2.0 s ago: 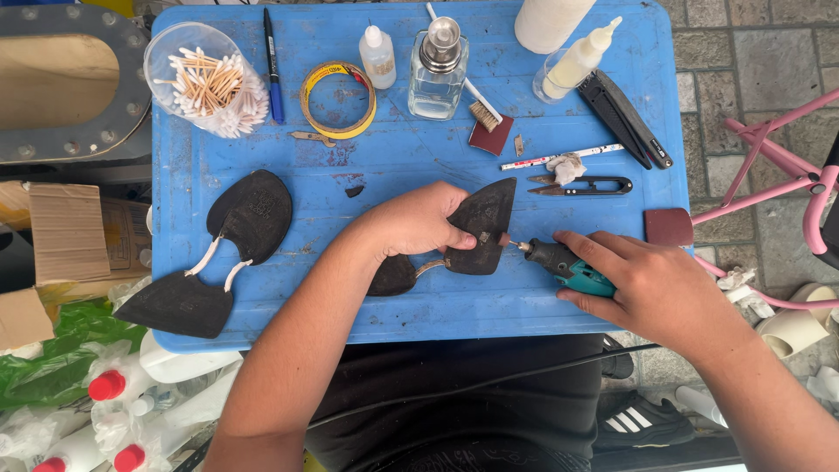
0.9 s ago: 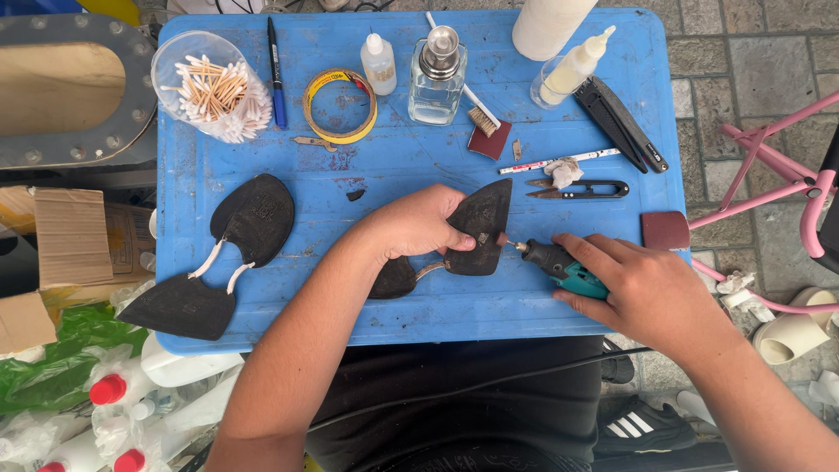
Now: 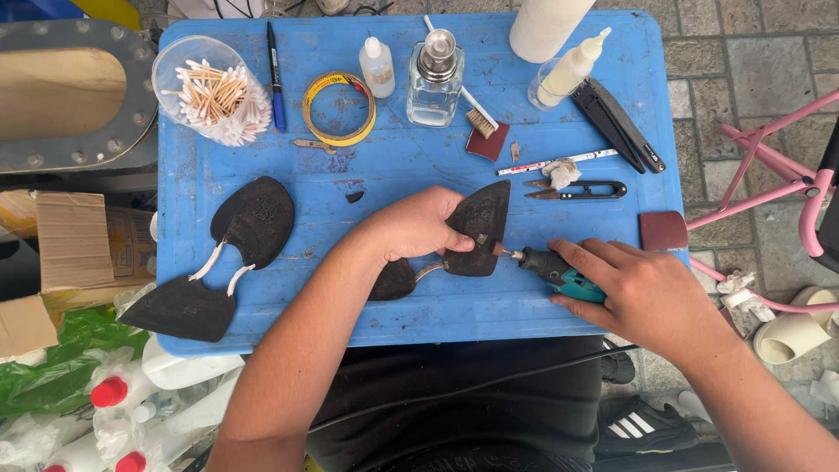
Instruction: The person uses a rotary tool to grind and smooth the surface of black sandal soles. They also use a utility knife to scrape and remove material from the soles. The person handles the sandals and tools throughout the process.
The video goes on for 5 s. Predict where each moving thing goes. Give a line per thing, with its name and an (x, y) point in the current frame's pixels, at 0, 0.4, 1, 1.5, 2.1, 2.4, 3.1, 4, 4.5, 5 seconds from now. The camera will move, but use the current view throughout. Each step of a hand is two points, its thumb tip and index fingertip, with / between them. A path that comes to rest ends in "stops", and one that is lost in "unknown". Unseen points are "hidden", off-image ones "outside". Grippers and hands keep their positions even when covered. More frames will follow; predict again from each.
black two-piece sandal sole: (468, 253) (467, 252) (470, 256) (468, 254) (469, 253) (468, 254) (467, 254) (469, 254) (469, 255) (459, 273)
teal and black rotary tool: (568, 277) (565, 283) (577, 269) (574, 281) (571, 284) (569, 286) (568, 284) (567, 281) (572, 288) (585, 275)
left hand: (473, 247)/(482, 233) (473, 247)/(481, 232) (486, 254)/(502, 231) (482, 250)/(487, 231) (482, 247)/(485, 230) (483, 248)/(486, 230) (481, 249)/(484, 231) (482, 246)/(486, 230) (490, 244)/(494, 218) (477, 251)/(498, 225)
right hand: (559, 304)/(553, 243) (557, 305)/(551, 249) (559, 299)/(567, 237) (563, 306)/(563, 247) (561, 308)/(557, 251) (563, 309)/(557, 251) (560, 308)/(558, 253) (559, 305)/(553, 246) (564, 315)/(551, 251) (573, 304)/(578, 239)

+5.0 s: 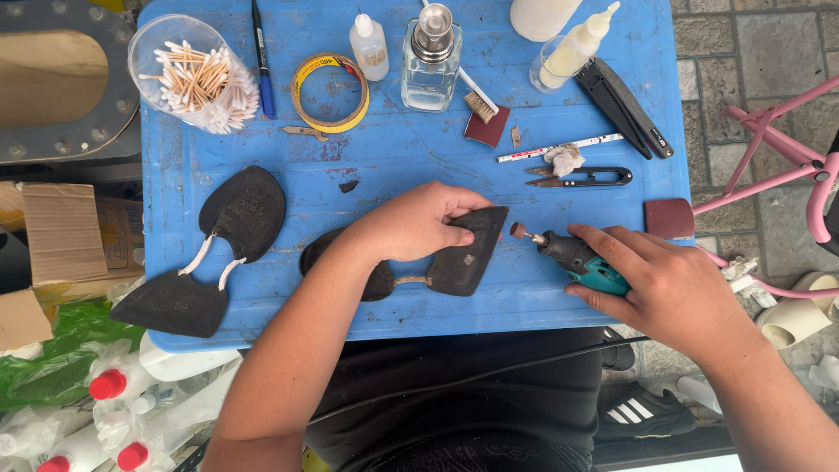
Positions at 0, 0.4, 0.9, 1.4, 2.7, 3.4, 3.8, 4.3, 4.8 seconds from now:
left hand: (476, 240)/(498, 213) (477, 244)/(508, 221) (478, 242)/(507, 227) (478, 243)/(507, 228) (479, 242)/(506, 224) (477, 243)/(507, 225) (479, 242)/(511, 221) (478, 243)/(508, 228) (477, 242)/(506, 227)
right hand: (574, 293)/(580, 227) (565, 283)/(571, 220) (564, 284)/(566, 224) (564, 286)/(568, 227) (564, 280)/(575, 220) (563, 283)/(572, 223) (568, 280)/(577, 220) (567, 287)/(568, 225) (562, 287)/(563, 225)

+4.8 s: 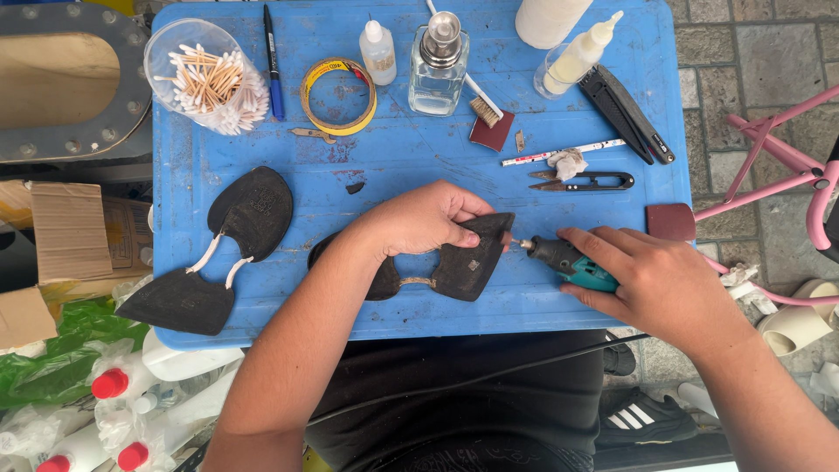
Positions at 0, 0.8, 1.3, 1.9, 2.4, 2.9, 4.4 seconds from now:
teal and black rotary tool: (578, 266) (582, 269) (580, 267) (577, 270) (575, 270) (574, 270) (601, 288)
left hand: (480, 246)/(509, 231) (493, 246)/(511, 236) (494, 251)/(514, 236) (491, 250)/(510, 239) (489, 250)/(507, 237) (488, 250)/(506, 235) (426, 270)/(397, 276)
right hand: (564, 291)/(565, 229) (568, 297)/(572, 237) (566, 295)/(572, 235) (566, 294)/(570, 236) (564, 295)/(568, 235) (565, 295)/(566, 234) (582, 321)/(583, 251)

